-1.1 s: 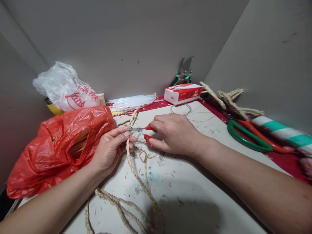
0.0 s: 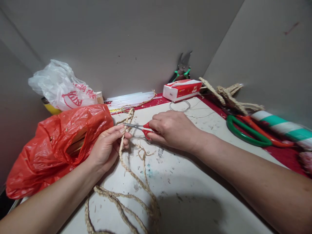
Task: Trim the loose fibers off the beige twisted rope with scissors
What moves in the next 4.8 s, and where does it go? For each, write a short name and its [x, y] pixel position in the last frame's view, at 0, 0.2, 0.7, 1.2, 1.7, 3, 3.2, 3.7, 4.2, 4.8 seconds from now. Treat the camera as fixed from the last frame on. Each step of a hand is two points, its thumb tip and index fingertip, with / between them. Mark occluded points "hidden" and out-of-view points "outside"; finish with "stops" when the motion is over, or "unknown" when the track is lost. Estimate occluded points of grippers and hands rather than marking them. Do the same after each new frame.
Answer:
small red-handled scissors: [140, 128] [139, 129] [140, 128] [139, 128] [138, 129] [137, 129] [138, 128] [137, 128] [150, 111] [158, 102]
left hand: [125, 131]/[124, 129] [125, 130]/[124, 126] [123, 130]/[121, 126] [125, 130]/[123, 127] [127, 130]/[124, 128] [126, 130]/[124, 127] [125, 129]/[124, 125] [125, 129]/[124, 126] [132, 134]/[132, 132] [141, 144]/[142, 145]
right hand: [147, 133]/[151, 130] [146, 135]/[150, 129] [147, 134]/[150, 130] [147, 134]/[150, 129] [146, 134]/[151, 131] [144, 136]/[151, 132] [145, 134]/[152, 134] [144, 136]/[151, 134] [144, 117]/[152, 129] [151, 108]/[151, 114]

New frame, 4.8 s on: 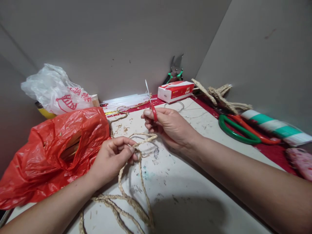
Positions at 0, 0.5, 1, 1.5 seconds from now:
small red-handled scissors: [152, 105] [143, 106] [144, 104] [121, 118]
beige twisted rope: [120, 178] [116, 171] [119, 183] [111, 187]
left hand: [136, 147]/[137, 147] [126, 139]/[126, 138] [132, 150]/[131, 143] [122, 142]/[126, 144]
right hand: [144, 111]/[145, 117] [137, 114]/[135, 120] [135, 116]/[130, 109] [116, 132]/[114, 119]

